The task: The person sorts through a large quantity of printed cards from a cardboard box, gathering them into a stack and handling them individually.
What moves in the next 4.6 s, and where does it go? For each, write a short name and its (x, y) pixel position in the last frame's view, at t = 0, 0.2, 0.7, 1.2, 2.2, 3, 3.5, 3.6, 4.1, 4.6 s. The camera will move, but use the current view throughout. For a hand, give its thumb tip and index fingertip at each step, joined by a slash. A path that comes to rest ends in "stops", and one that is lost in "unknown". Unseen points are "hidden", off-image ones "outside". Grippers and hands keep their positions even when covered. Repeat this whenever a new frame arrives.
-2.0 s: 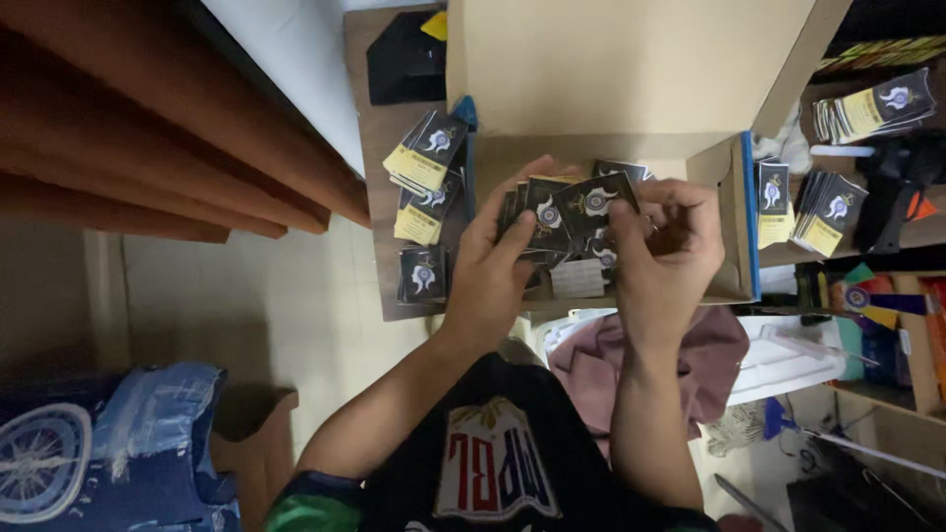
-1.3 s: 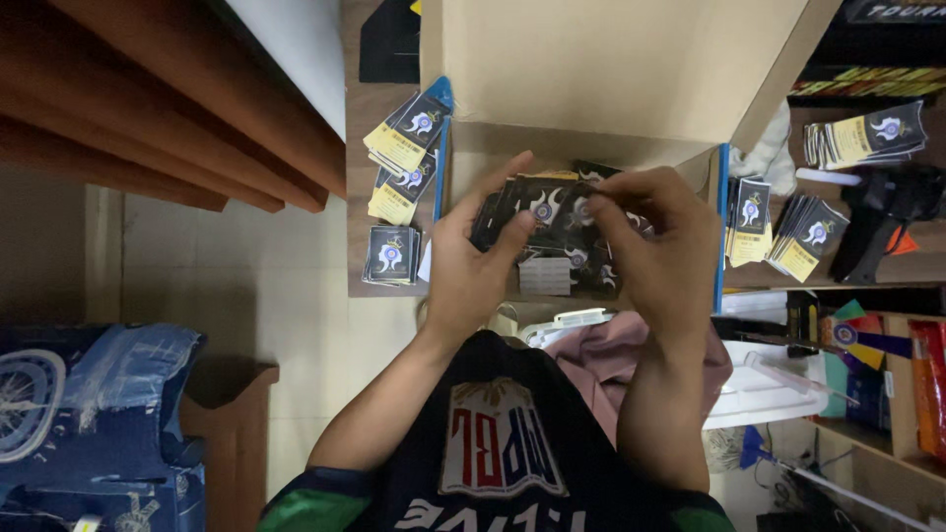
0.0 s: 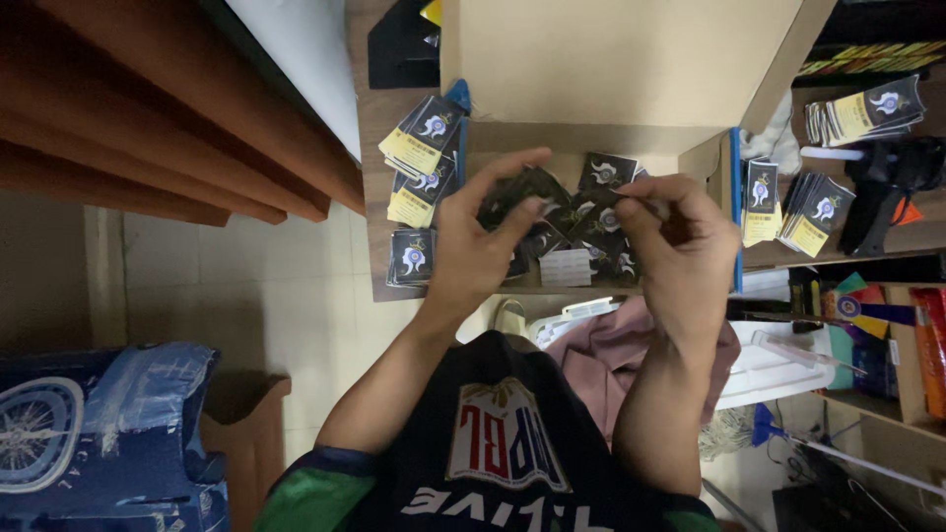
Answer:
stack of black printed cards: (529, 201) (535, 213) (534, 211) (518, 203) (512, 209) (490, 209) (456, 207) (458, 208) (470, 218) (469, 225)
left hand: (537, 202)/(544, 155) (547, 220)/(550, 168) (533, 206)/(540, 166) (506, 199)/(514, 161) (512, 207)/(515, 162) (480, 190)/(495, 149) (483, 205)/(478, 155) (485, 207)/(480, 163) (472, 205)/(438, 135) (436, 202)/(451, 156)
right hand: (616, 205)/(624, 189) (582, 219)/(595, 204) (573, 206)/(589, 178) (577, 206)/(586, 186) (555, 208)/(566, 176) (542, 210)/(549, 180) (549, 247)/(556, 225) (537, 249)/(541, 224) (505, 233)/(514, 204) (514, 234)/(522, 221)

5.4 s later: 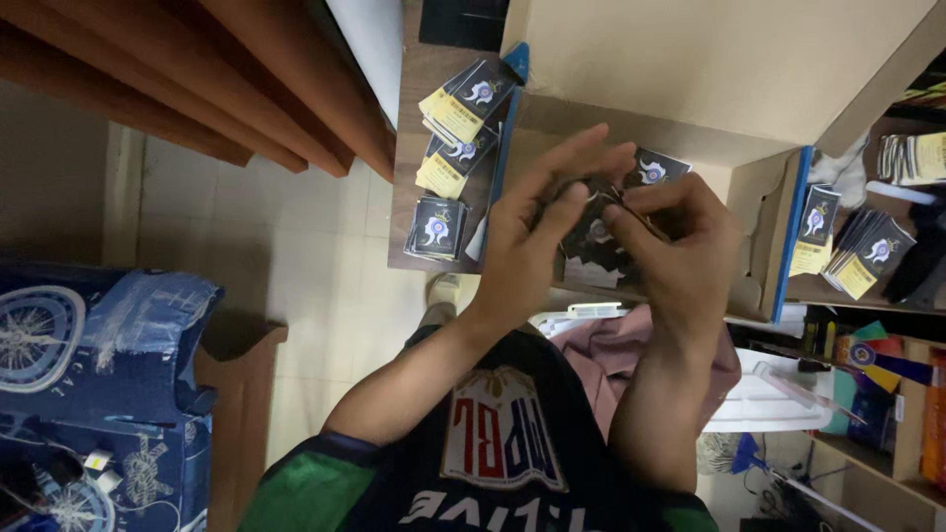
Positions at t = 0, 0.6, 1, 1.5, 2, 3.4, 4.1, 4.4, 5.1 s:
stack of black printed cards: (582, 210) (577, 192) (637, 178) (621, 184) (620, 207) (625, 191) (573, 169) (573, 182) (584, 183)
left hand: (585, 192)/(599, 136) (546, 169)/(561, 154) (628, 214)/(618, 167) (610, 187)/(605, 170) (599, 167)/(606, 147) (617, 176)/(629, 165) (588, 165)/(608, 150) (585, 197)/(608, 179) (589, 232)/(622, 177)
right hand: (611, 211)/(636, 202) (620, 185)/(635, 173) (671, 168)/(672, 148) (630, 196)/(669, 138) (644, 214)/(650, 196) (642, 213)/(666, 190) (596, 194)/(661, 148) (581, 240)/(606, 140) (585, 249)/(579, 163)

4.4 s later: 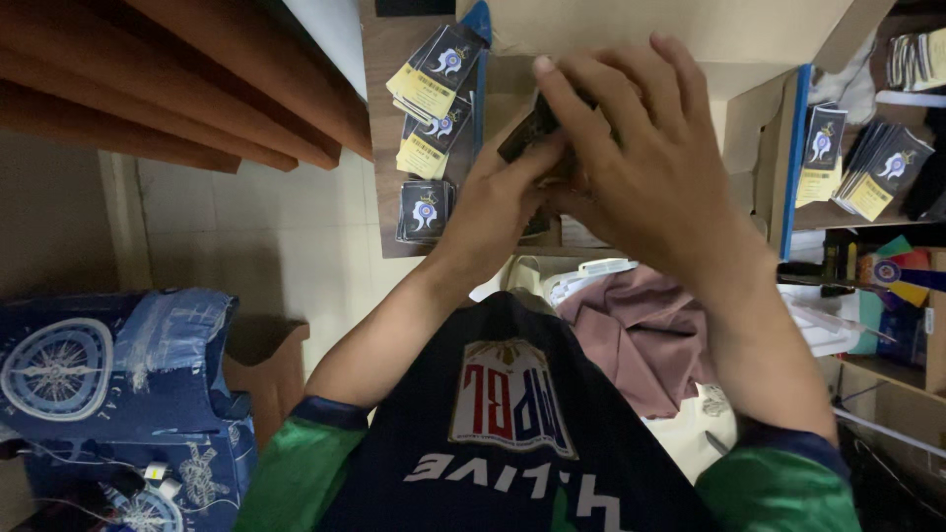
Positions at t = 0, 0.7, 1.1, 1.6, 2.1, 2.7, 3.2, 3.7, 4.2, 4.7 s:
stack of black printed cards: (535, 130) (546, 129) (552, 121) (528, 129) (533, 138) (616, 153) (656, 178) (688, 231) (662, 314) (689, 417)
black card with white emblem: hidden hidden hidden hidden (593, 150) (699, 168) (741, 209) (736, 275) (693, 338) hidden
left hand: (553, 145)/(577, 121) (563, 182)/(588, 116) (572, 140)/(571, 65) (529, 84)/(551, 63) (543, 101)/(560, 86) (658, 177)/(668, 139) (696, 206)/(708, 162) (718, 250)/(742, 206) (685, 332)/(707, 305) (702, 430)/(711, 416)
right hand: (554, 192)/(555, 74) (560, 201)/(530, 107) (578, 185)/(580, 75) (583, 184)/(566, 132) (625, 162)/(628, 142) (725, 180)/(738, 146) (773, 219)/(797, 210) (755, 281)/(787, 273) (696, 340)/(710, 331) (724, 439)/(740, 436)

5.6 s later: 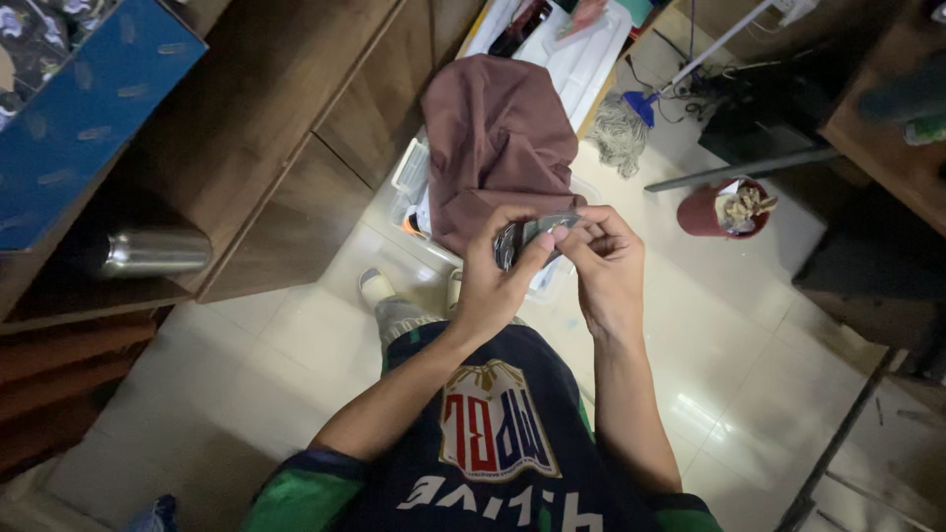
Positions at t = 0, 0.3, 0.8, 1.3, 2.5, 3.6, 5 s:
stack of black printed cards: (529, 239) (526, 239) (522, 240) (511, 242) (517, 260) (609, 230) (329, 185)
left hand: (547, 238)/(539, 222) (549, 239)/(539, 222) (541, 232)/(546, 219) (526, 231)/(535, 225) (535, 250)/(539, 249) (604, 200)/(615, 205) (301, 149)/(328, 136)
right hand: (561, 231)/(570, 215) (552, 240)/(560, 224) (537, 242)/(554, 223) (524, 238)/(543, 220) (551, 264)/(550, 260) (621, 243)/(635, 210) (332, 221)/(307, 146)

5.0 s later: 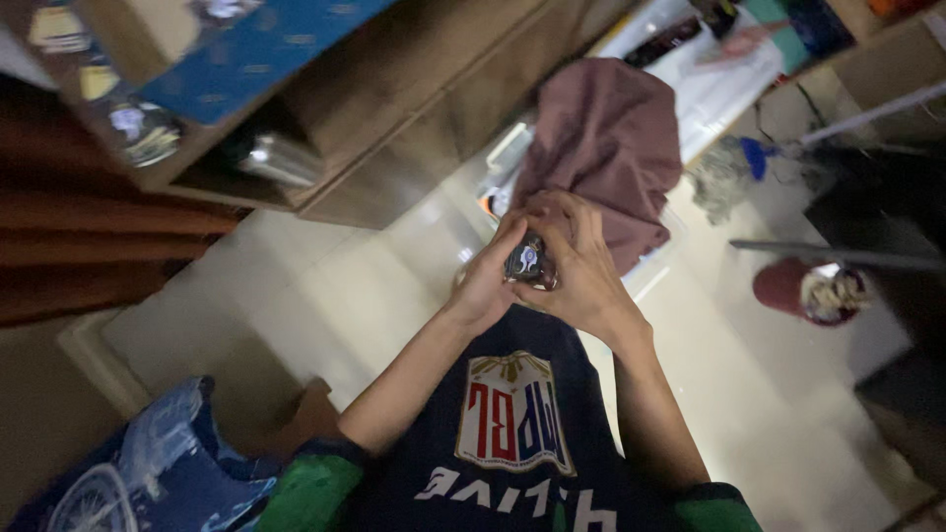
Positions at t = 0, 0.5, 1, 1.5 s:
stack of black printed cards: (529, 260) (409, 175) (226, 1) hidden
left hand: (517, 219)/(541, 212) (394, 145)/(420, 136) outside outside
right hand: (518, 292)/(526, 220) (428, 226)/(402, 122) outside outside

